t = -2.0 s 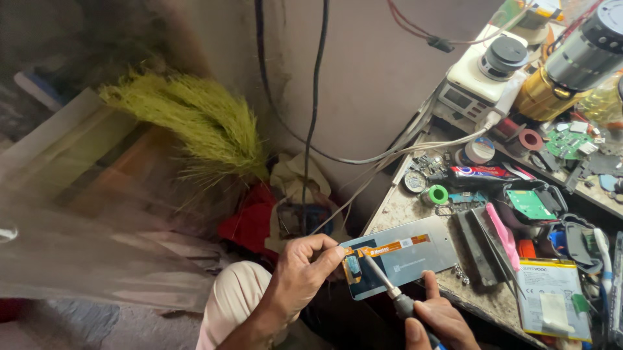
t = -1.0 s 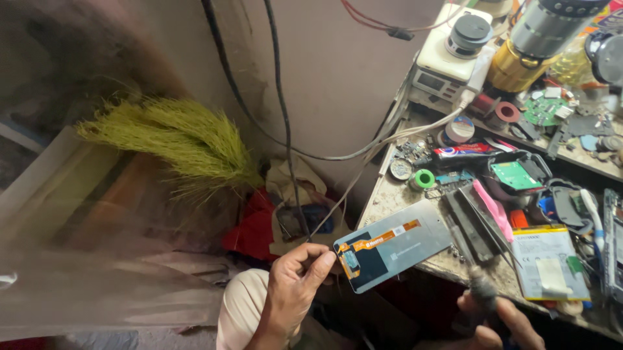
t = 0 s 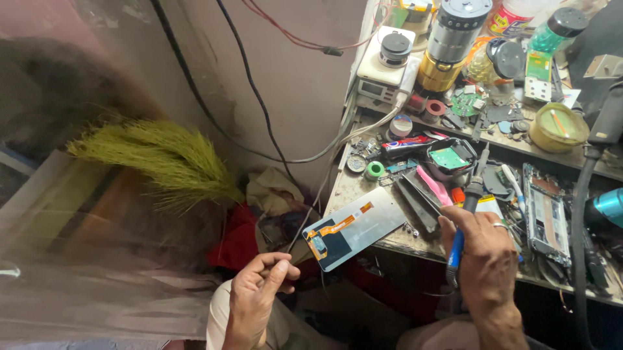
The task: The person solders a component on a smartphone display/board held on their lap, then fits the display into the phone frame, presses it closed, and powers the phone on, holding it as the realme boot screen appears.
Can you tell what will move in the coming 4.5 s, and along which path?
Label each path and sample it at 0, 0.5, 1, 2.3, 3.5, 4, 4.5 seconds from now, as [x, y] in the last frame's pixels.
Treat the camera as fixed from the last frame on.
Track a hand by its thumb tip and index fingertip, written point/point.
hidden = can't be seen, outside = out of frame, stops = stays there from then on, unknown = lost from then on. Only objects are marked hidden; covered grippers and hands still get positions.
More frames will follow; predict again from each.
blue-handled soldering iron: [473, 192] [482, 234] [439, 262] [381, 138] [353, 239] [338, 247] [357, 246]
metal tweezers: [428, 203] hidden hidden hidden [344, 267] [336, 271] [348, 264]
left hand: [283, 265]/[289, 258] [332, 288]/[328, 268] [383, 311]/[380, 284] [349, 173]/[341, 133] [304, 242]/[311, 235] [309, 242]/[312, 226] [312, 240]/[313, 222]
right hand: [442, 224]/[447, 212] [434, 268]/[450, 270] [395, 308]/[400, 274] [361, 167]/[366, 160] [331, 258]/[333, 259] [320, 268]/[322, 262] [341, 273]/[342, 262]

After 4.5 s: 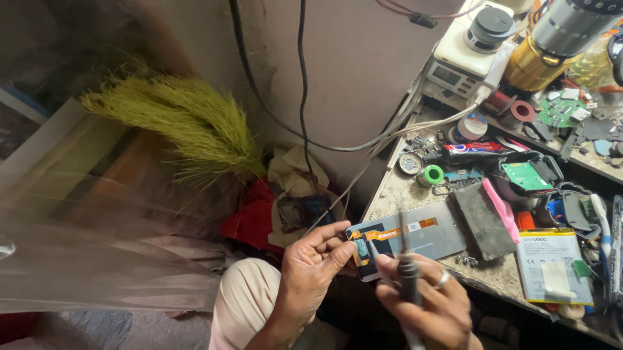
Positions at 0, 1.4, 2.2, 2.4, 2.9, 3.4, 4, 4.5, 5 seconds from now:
blue-handled soldering iron: [408, 271] [429, 279] [396, 287] [395, 286] [394, 285] [391, 285] [396, 284] [392, 282] [410, 285]
metal tweezers: [386, 282] [287, 295] [339, 290] [339, 290] [346, 286] [348, 285] [344, 285] [341, 285] [337, 288]
left hand: [349, 247]/[350, 225] [337, 295]/[335, 283] [349, 265]/[349, 246] [351, 264]/[349, 245] [353, 266]/[354, 246] [353, 265]/[353, 247] [350, 262]/[347, 246] [348, 262]/[347, 244] [345, 267]/[349, 248]
right hand: [383, 297]/[389, 288] [433, 335]/[437, 298] [402, 297]/[413, 290] [400, 297]/[410, 289] [401, 295]/[410, 289] [396, 295]/[408, 289] [401, 295]/[413, 287] [395, 294]/[406, 288] [417, 296]/[427, 286]

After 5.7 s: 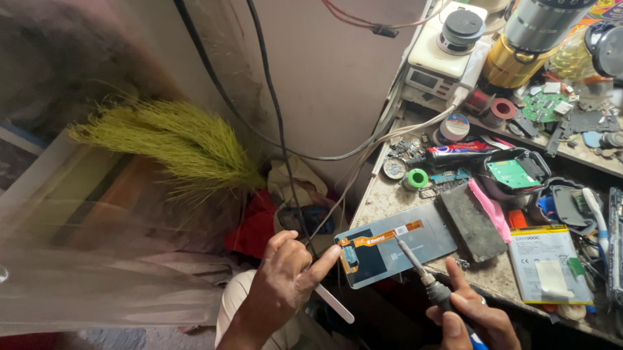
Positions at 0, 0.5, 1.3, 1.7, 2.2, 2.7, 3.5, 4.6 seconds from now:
blue-handled soldering iron: [437, 292] [420, 286] [417, 286] [416, 286] [413, 285] [413, 286] [391, 293] [388, 294]
left hand: [314, 266]/[336, 247] [317, 262]/[336, 242] [321, 263]/[340, 244] [319, 265]/[340, 244] [321, 261]/[341, 242] stops
right hand: [456, 310]/[459, 302] [433, 305]/[438, 291] [429, 302]/[437, 287] [426, 300]/[434, 288] [423, 300]/[431, 287] [423, 305]/[431, 287] [400, 302]/[408, 296] [396, 304]/[404, 297]

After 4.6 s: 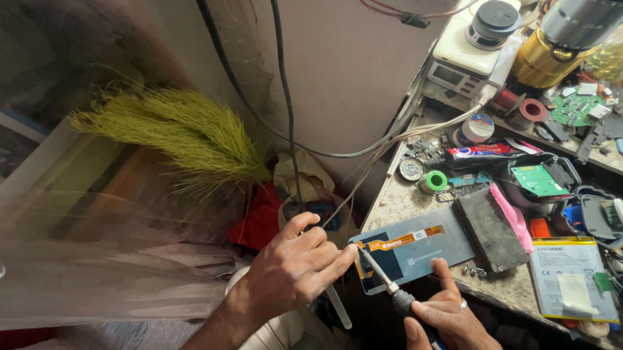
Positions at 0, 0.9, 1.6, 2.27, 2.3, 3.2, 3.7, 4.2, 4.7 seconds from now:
blue-handled soldering iron: [402, 300] [401, 300] [406, 300] [402, 298] [402, 298] [400, 298] [406, 298] [403, 296] [420, 300]
metal tweezers: [332, 295] [332, 295] [332, 294] [332, 293] [332, 293] [332, 294] [333, 295] [332, 295] [296, 305]
left hand: [336, 263]/[355, 246] [339, 263]/[355, 247] [338, 263]/[355, 248] [339, 263]/[355, 246] [339, 262]/[355, 246] [336, 264]/[354, 247] [337, 264]/[354, 245] [336, 265]/[354, 244] [324, 265]/[317, 248]
right hand: [409, 310]/[419, 305] [409, 310]/[418, 304] [415, 307]/[423, 303] [412, 307]/[420, 301] [412, 307]/[420, 301] [409, 307]/[418, 301] [415, 307]/[422, 300] [412, 304]/[422, 301] [435, 311]/[444, 307]

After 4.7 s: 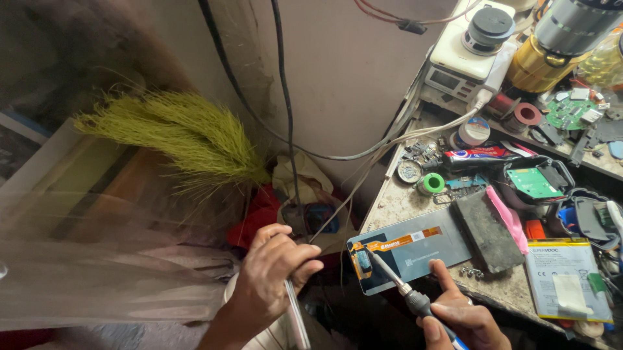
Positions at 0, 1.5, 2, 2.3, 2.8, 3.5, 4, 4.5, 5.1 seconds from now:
blue-handled soldering iron: [417, 301] [404, 297] stops
metal tweezers: [294, 306] [327, 300] stops
left hand: [321, 266]/[315, 249] [331, 263]/[352, 242] stops
right hand: [431, 312]/[440, 308] [414, 300]/[422, 301] stops

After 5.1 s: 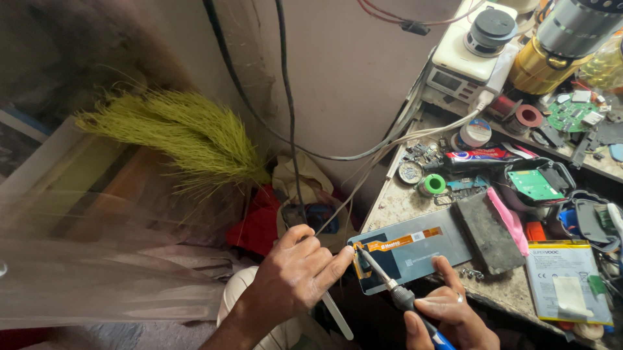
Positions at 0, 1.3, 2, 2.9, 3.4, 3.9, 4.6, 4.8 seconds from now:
blue-handled soldering iron: [402, 297] [439, 307] [435, 305] [428, 302] [446, 310] outside outside outside
metal tweezers: [327, 301] [297, 318] hidden hidden hidden outside outside outside
left hand: [333, 265]/[350, 248] [314, 274]/[312, 261] [298, 308]/[295, 299] [299, 307]/[296, 299] [291, 306]/[285, 288] outside [615, 234]/outside [613, 214]/outside
right hand: [409, 303]/[420, 300] [456, 321]/[457, 317] [455, 314]/[454, 313] [444, 315]/[446, 308] [473, 327]/[469, 321] outside outside outside

